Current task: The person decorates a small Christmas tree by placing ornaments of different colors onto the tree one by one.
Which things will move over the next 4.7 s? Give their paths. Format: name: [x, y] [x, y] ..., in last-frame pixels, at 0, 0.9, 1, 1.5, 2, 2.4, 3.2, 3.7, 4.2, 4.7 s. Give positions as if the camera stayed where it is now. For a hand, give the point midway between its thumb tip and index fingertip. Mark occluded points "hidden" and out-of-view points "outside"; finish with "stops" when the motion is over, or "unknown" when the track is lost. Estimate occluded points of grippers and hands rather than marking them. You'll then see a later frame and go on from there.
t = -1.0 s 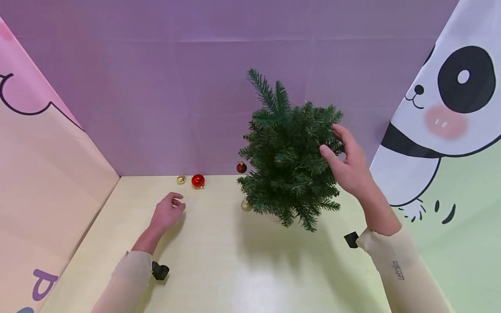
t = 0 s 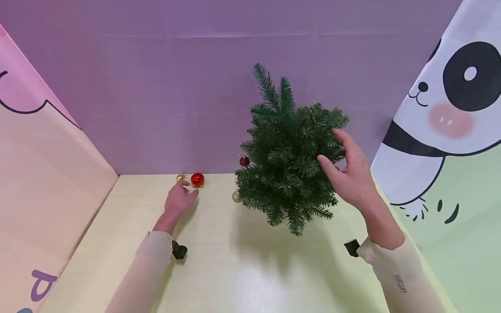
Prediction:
shiny red ball ornament: [197, 180] [197, 180] [197, 180] [204, 187] [207, 187] [209, 187] [207, 194] [208, 200] [214, 208] [232, 225]
left hand: [188, 186] [186, 187] [188, 186] [195, 188] [197, 188] [198, 187] [197, 195] [198, 198] [199, 205] [199, 225]

